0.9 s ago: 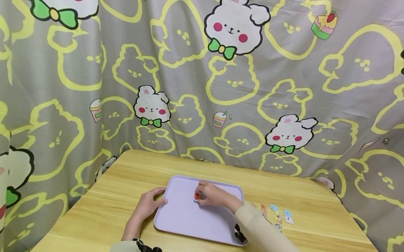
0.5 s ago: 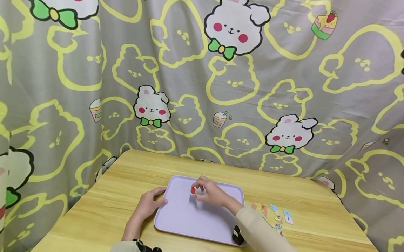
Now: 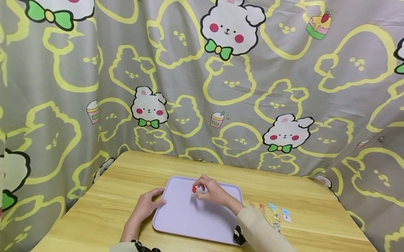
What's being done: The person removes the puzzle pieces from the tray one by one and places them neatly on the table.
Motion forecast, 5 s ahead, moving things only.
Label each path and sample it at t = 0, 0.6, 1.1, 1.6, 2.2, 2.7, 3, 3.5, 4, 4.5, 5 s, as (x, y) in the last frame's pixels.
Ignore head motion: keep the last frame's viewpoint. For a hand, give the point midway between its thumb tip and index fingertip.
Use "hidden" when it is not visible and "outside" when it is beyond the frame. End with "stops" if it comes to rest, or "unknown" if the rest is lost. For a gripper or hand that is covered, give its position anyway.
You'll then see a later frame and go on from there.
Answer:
red puzzle piece: (194, 189) (200, 189) (206, 191) (212, 196) (222, 202) (228, 204) (233, 206) (238, 208) (246, 211) (253, 213) (260, 216)
right hand: (194, 192) (199, 192) (205, 195) (211, 200) (220, 205) (227, 208) (232, 210) (238, 212) (246, 215) (253, 217) (260, 220)

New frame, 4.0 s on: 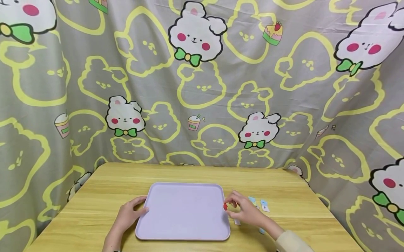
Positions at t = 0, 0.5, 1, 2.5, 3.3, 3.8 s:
red puzzle piece: (225, 206) (232, 207) (238, 209) (265, 215) stops
right hand: (225, 210) (232, 211) (239, 213) (265, 219) (268, 222) (268, 222)

